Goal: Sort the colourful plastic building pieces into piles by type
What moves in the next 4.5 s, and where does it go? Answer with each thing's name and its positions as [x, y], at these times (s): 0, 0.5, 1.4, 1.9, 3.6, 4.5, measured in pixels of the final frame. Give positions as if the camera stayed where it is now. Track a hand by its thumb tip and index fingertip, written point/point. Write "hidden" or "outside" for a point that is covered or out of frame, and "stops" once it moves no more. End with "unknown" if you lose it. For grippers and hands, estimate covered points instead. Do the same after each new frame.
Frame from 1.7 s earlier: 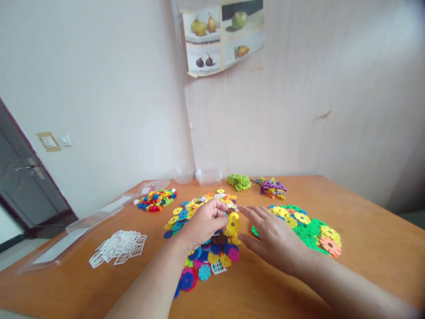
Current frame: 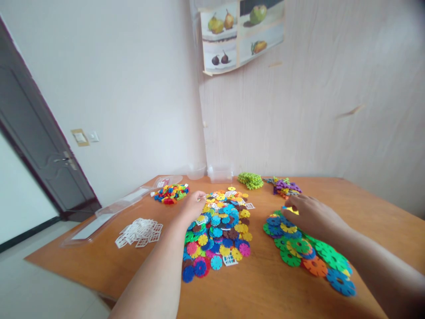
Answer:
large yellow flower disc: hidden hidden [227, 205] [252, 224] [297, 212] hidden
left hand: [205, 198]/[207, 196] [209, 206]/[213, 201] [225, 200]/[224, 199] [253, 219]/[249, 211] [209, 211]/[209, 211] [202, 216]/[203, 215]
right hand: [284, 210]/[287, 209] [279, 211]/[281, 209] [269, 215]/[264, 206] [257, 232]/[252, 222] [289, 213]/[290, 212] [269, 220]/[266, 218]

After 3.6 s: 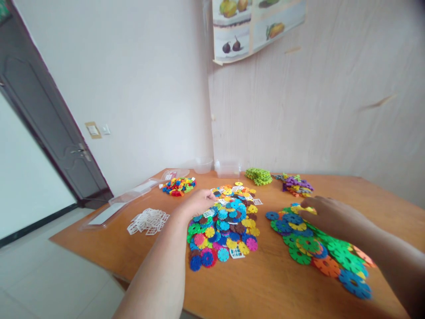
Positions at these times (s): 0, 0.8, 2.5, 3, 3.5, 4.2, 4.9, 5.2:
white plastic window piece: hidden hidden [169, 206] [163, 219] hidden hidden hidden hidden
left hand: [216, 204]/[216, 204] [209, 209]/[210, 208] [169, 201]/[169, 197] [155, 210]/[158, 207] [192, 186]/[194, 185] [203, 191]/[205, 193] [207, 191]/[211, 197] [205, 187]/[209, 196]
right hand: [300, 210]/[300, 209] [278, 217]/[275, 214] [274, 220]/[279, 225] [276, 219]/[279, 222] [277, 212]/[273, 210] [230, 185]/[232, 187] [223, 198]/[222, 196] [222, 204]/[216, 203]

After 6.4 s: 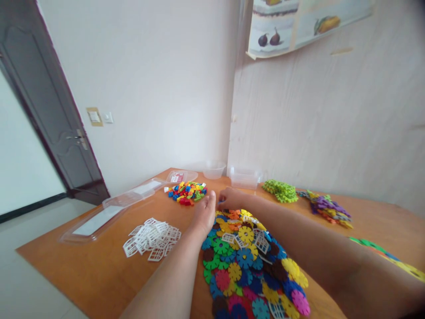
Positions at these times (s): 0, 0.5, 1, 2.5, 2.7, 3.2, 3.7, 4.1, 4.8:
left hand: [214, 193]/[218, 205] [218, 194]/[224, 205] [220, 194]/[224, 204] [176, 187]/[184, 187] [165, 190]/[175, 187] [163, 192]/[176, 189] [168, 190]/[182, 188] [193, 186]/[205, 193] [202, 187]/[210, 198]
right hand: [218, 209]/[221, 206] [226, 211]/[226, 214] unknown

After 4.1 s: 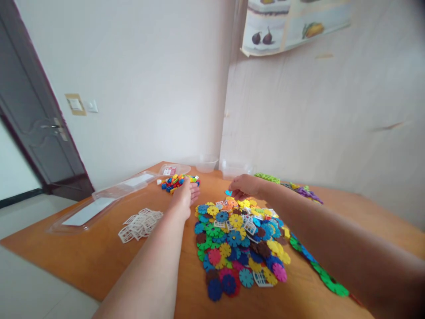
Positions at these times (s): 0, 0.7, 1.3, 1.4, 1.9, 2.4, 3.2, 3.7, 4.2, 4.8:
left hand: [187, 177]/[198, 185] [195, 178]/[202, 189] [175, 180]/[188, 184] [169, 181]/[182, 183] [162, 182]/[174, 183] [164, 183]/[177, 184] [185, 177]/[194, 185] [196, 176]/[201, 189] [199, 176]/[203, 190] [205, 180]/[208, 193]
right hand: [229, 191]/[231, 193] [263, 221]/[262, 219] [230, 200]/[229, 196] [219, 190]/[221, 190] [191, 180]/[192, 182] [185, 181]/[187, 183] [231, 190]/[233, 188] [232, 190]/[233, 187] unknown

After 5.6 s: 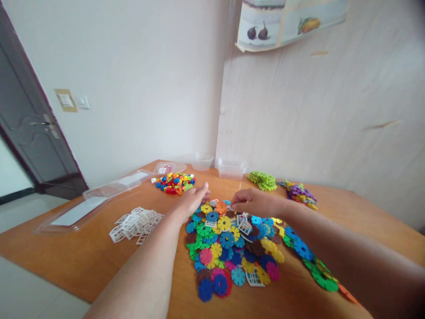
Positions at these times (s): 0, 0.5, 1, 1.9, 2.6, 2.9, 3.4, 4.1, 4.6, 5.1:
small pink flower disc: [273, 272] [273, 272] [263, 248] [235, 208] [231, 198] [234, 195] [231, 184] [227, 186] stops
left hand: [208, 184]/[211, 194] [214, 189]/[214, 197] [217, 192]/[217, 203] [219, 194]/[219, 204] [220, 199]/[218, 207] [220, 195]/[220, 204] [210, 185]/[211, 195] [201, 180]/[205, 192] stops
right hand: [234, 209]/[233, 211] [283, 286]/[258, 223] [263, 256]/[251, 234] [233, 214]/[229, 205] [228, 198]/[228, 201] [231, 192]/[233, 194] [228, 182]/[229, 182] unknown

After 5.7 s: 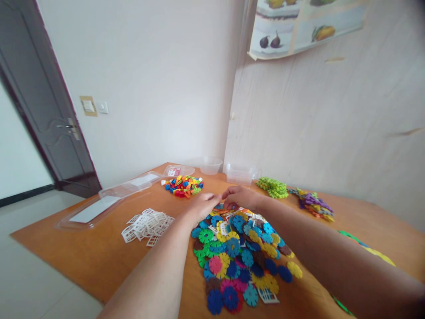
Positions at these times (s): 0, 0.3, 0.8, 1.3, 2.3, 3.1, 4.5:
small yellow flower disc: hidden hidden [254, 234] [257, 234] hidden [236, 195] [236, 195]
right hand: [226, 204]/[223, 202] [237, 205]/[235, 204] [261, 241]/[259, 234] [262, 237]/[264, 232] unknown

